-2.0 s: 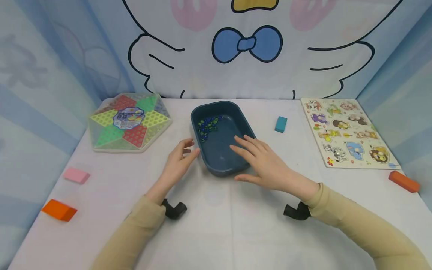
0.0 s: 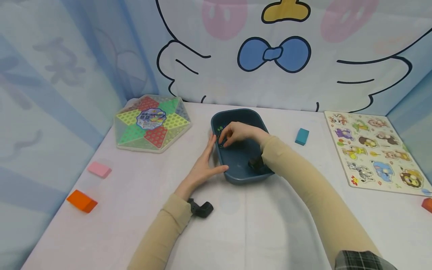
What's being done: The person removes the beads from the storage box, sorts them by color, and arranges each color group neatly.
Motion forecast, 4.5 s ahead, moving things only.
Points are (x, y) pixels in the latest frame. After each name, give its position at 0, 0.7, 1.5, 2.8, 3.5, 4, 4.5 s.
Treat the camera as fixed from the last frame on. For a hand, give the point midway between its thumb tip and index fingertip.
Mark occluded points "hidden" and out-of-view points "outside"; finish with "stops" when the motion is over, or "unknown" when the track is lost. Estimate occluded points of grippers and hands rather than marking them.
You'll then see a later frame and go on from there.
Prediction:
green glass bead: hidden hidden (229, 143) (228, 213) (225, 208) stops
right hand: (223, 144) (221, 146) (231, 145) (228, 214) (225, 209) (227, 207) (234, 200)

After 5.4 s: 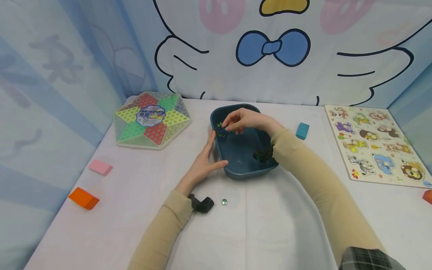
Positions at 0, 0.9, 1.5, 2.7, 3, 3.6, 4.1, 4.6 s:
blue glass bead: hidden hidden hidden (231, 142) (231, 164) (226, 210) (224, 216) (224, 219)
right hand: (227, 129) (225, 139) (224, 140) (232, 144) (235, 166) (228, 210) (226, 216) (226, 218)

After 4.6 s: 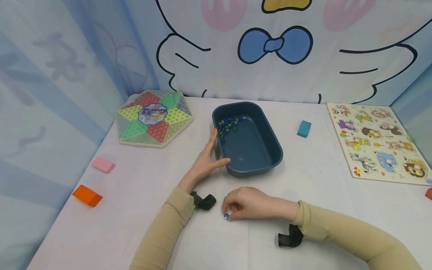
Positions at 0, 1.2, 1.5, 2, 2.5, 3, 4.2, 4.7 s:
blue glass bead: hidden hidden hidden hidden hidden hidden (235, 139) (237, 176)
right hand: (228, 216) (234, 136) (229, 128) (225, 136) (224, 142) (225, 143) (235, 141) (237, 178)

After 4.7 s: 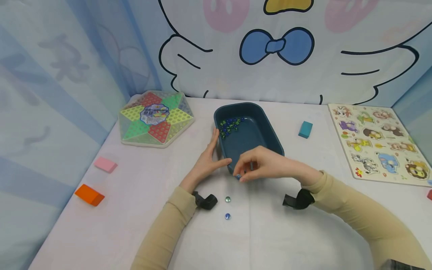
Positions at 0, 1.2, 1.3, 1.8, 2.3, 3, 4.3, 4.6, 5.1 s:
blue glass bead: (238, 176) (237, 215) stops
right hand: (239, 178) (238, 216) (237, 216) (238, 213) (240, 185) (230, 130) (225, 137) (227, 136) (232, 136)

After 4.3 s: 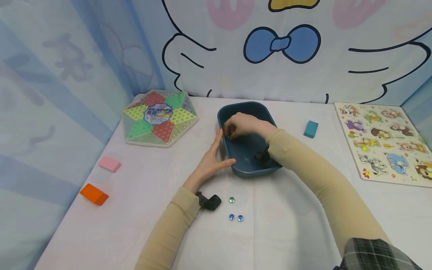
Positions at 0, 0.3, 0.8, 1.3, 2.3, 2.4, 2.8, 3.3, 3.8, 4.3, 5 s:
green glass bead: hidden (230, 134) (234, 135) (242, 163) (239, 203) stops
right hand: (229, 137) (230, 136) (236, 136) (243, 165) (241, 205) (241, 204) (240, 202) (239, 201) (248, 202) (243, 151) (235, 131)

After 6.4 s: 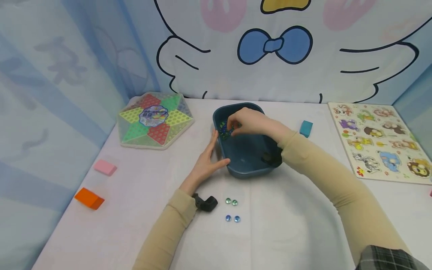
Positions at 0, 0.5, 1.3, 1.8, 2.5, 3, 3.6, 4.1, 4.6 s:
blue glass bead: (229, 133) (241, 164) (245, 212) (245, 218) stops
right hand: (231, 134) (242, 167) (246, 213) (246, 218) (246, 214) (239, 160) (229, 134) (226, 140) (228, 142)

